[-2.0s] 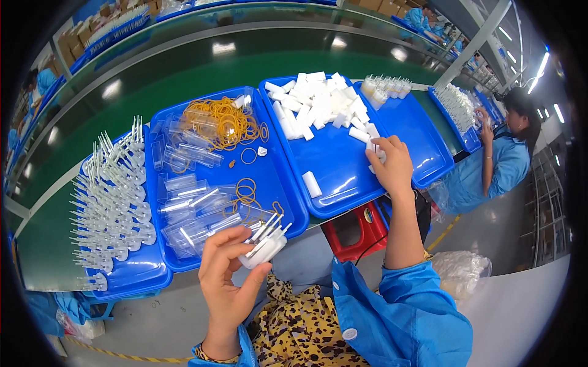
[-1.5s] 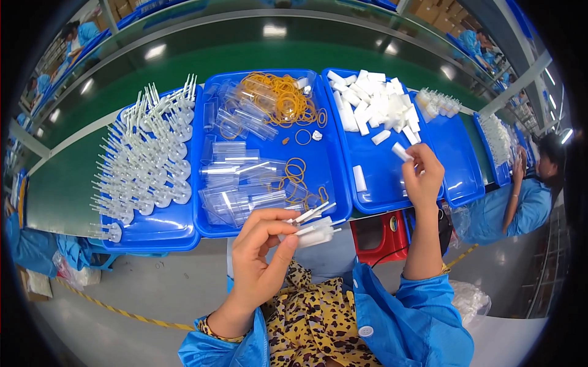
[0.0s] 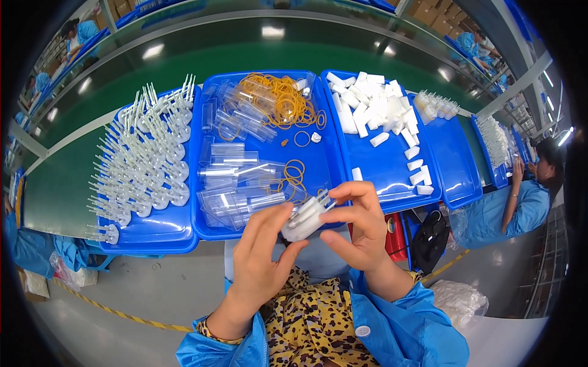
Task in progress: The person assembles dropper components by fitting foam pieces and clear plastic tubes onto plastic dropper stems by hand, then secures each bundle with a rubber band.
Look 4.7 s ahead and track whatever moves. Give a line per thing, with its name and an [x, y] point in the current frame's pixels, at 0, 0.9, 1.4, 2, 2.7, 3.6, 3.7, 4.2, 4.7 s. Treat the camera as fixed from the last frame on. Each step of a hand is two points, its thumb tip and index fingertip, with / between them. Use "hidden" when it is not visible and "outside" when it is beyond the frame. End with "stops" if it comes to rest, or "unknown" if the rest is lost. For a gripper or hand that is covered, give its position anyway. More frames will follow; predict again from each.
white plastic dropper stem bundle: [306, 218] [296, 215] [294, 216] [293, 209] [296, 216] [297, 214] [295, 215] [289, 214] [300, 213]
white foam piece: [379, 139] [340, 194] [339, 205] [306, 217] hidden hidden hidden hidden hidden
white foam piece: [415, 164] [415, 164] [415, 164] [415, 164] [415, 164] [338, 212] [336, 212] [310, 215] [319, 207]
left hand: [304, 240]/[291, 218] [286, 231]/[285, 223] [287, 232]/[284, 225] [291, 228]/[287, 219] [289, 242]/[288, 217] [290, 230]/[291, 222] [289, 232]/[290, 223] [284, 229]/[285, 220] [300, 238]/[294, 218]
right hand: [324, 232]/[328, 212] [354, 196]/[344, 194] [352, 201]/[336, 182] [323, 211]/[317, 190] [334, 211]/[337, 190] [354, 206]/[361, 189] [351, 203]/[357, 190] [320, 218]/[330, 207] [325, 208]/[337, 193]

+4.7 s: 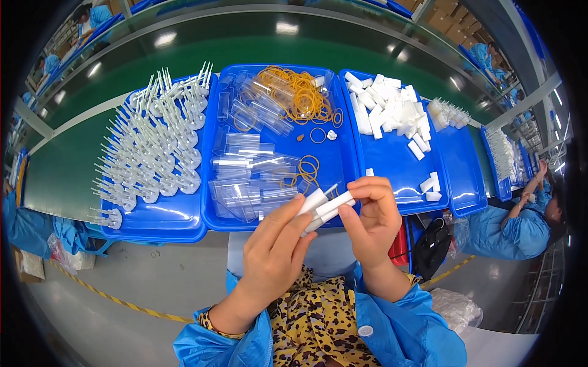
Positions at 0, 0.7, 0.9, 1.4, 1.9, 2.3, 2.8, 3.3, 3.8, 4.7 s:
white plastic dropper stem bundle: [315, 208] [307, 207] [313, 214] [322, 225] [321, 222] [315, 228] [291, 224] [177, 229] [216, 217] [283, 229]
clear plastic tube: hidden hidden hidden hidden hidden hidden hidden hidden [289, 182] [335, 187]
left hand: [312, 234]/[309, 213] [308, 233]/[287, 197] [311, 240]/[299, 201] [310, 248]/[307, 208] [300, 237]/[310, 197] [296, 240]/[306, 205] [274, 231]/[289, 202] [162, 249]/[172, 204] [188, 236]/[192, 197] [295, 245]/[271, 212]
right hand: [340, 205]/[354, 192] [336, 222]/[345, 188] [326, 227]/[326, 208] [339, 254]/[319, 235] [299, 248]/[310, 183] [296, 253]/[297, 191] [291, 241]/[289, 200] [274, 210]/[267, 178] [291, 192]/[292, 176] [332, 206]/[346, 188]

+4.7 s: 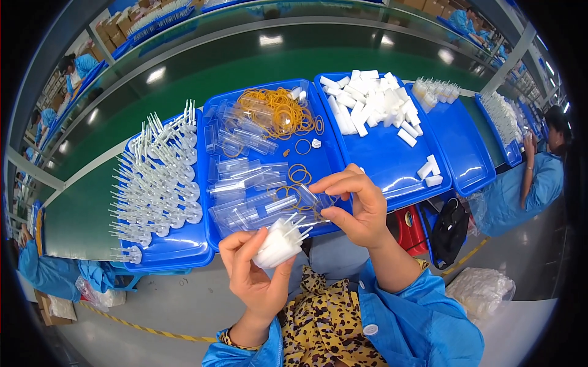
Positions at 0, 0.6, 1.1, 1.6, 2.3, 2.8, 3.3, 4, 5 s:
white plastic dropper stem bundle: [278, 243] [283, 244] [281, 244] [286, 242] [289, 237] [286, 237] [288, 245] [297, 243] [292, 242]
clear plastic tube: [319, 195] [332, 197] [327, 192] [331, 207] [331, 245] [330, 245] [331, 253] [342, 230] [325, 235]
left hand: [293, 255]/[263, 229] [296, 256]/[266, 232] [294, 255]/[258, 245] [294, 257]/[270, 238] [301, 250]/[286, 231] [298, 249]/[285, 237] [299, 249]/[289, 242] [308, 260]/[295, 243] [310, 256]/[300, 241]
right hand: [320, 214]/[328, 195] [317, 210]/[334, 190] [324, 202]/[330, 187] [340, 186]/[334, 186] [340, 244]/[323, 241] [342, 237]/[326, 233] [347, 238]/[330, 242] [357, 220]/[336, 220] [336, 232]/[329, 214]

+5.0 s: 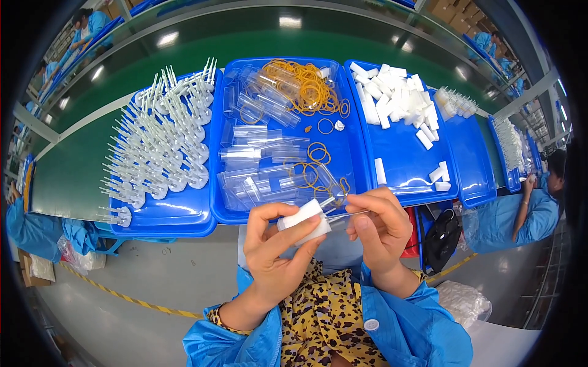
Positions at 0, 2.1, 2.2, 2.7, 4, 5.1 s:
white plastic dropper stem bundle: [306, 222] [295, 204] [276, 203] [289, 203] [275, 202] [294, 214]
clear plastic tube: [344, 219] [306, 199] [288, 200] [299, 201] hidden hidden
clear plastic tube: [326, 176] [326, 176] [326, 176] hidden [349, 169] [341, 236]
left hand: [322, 239]/[316, 222] [308, 231]/[275, 216] [291, 226]/[253, 209] [307, 231]/[275, 217] [283, 225]/[246, 210] [308, 233]/[299, 218]
right hand: [355, 218]/[351, 197] [319, 219]/[349, 164] [336, 180]/[347, 151] [294, 234]/[313, 183] [347, 175]/[343, 158] [331, 248]/[318, 213]

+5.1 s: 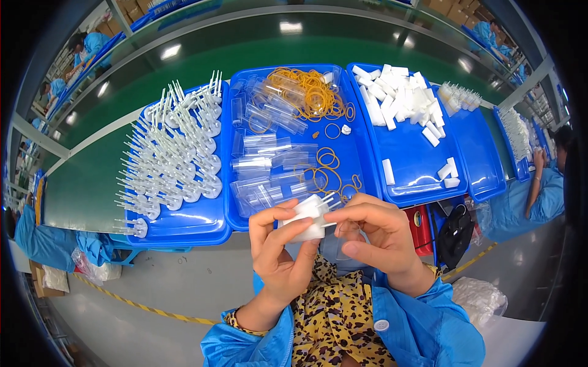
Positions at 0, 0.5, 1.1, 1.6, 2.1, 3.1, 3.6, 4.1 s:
white plastic dropper stem bundle: [306, 218] [306, 220] [309, 220] [311, 222] [318, 217] [323, 215] [300, 216] [303, 222]
clear plastic tube: [352, 238] [373, 216] [352, 218] [352, 219] [354, 199] [334, 207] [309, 214] [311, 222]
left hand: [321, 236]/[311, 222] [322, 241]/[313, 228] [326, 239]/[315, 221] [329, 238]/[318, 221] [330, 239]/[322, 217] [337, 238]/[320, 218] [319, 238]/[292, 218] [318, 248]/[291, 222]
right hand: [342, 249]/[329, 216] [373, 219]/[377, 175] [348, 226]/[364, 197] [343, 230]/[363, 201] [349, 210]/[364, 175] [321, 239]/[343, 182] [300, 246]/[312, 190] [315, 215]/[313, 190]

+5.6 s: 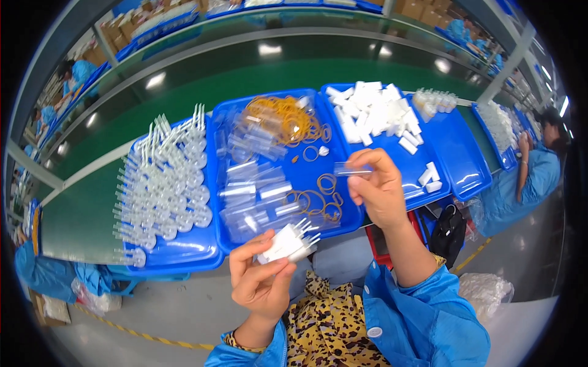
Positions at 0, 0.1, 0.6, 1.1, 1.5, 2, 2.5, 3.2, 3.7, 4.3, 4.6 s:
white plastic dropper stem bundle: [288, 245] [289, 243] [290, 244] [290, 242] [292, 244] [289, 245] [289, 246] [298, 236] [301, 237] [288, 244] [281, 251]
clear plastic tube: [354, 169] [351, 188] [334, 250] [329, 247] [329, 232] [324, 235] [321, 237] [310, 216] [307, 235] hidden hidden
left hand: [294, 261]/[284, 259] [301, 261]/[287, 261] [304, 251]/[289, 237] [303, 254]/[289, 242] [303, 255]/[289, 245] [302, 256]/[289, 246] [304, 254]/[294, 247] [317, 253]/[291, 238] [321, 255]/[287, 233] [302, 257]/[270, 236] [293, 263]/[268, 243]
right hand: [354, 184]/[355, 171] [362, 193]/[362, 180] [328, 244]/[312, 232] [326, 252]/[314, 236] [332, 231]/[325, 211] [322, 236]/[320, 219] [315, 239]/[314, 216] [295, 258]/[321, 186] [298, 259]/[310, 214] [306, 189]/[294, 176] [297, 171]/[287, 163]

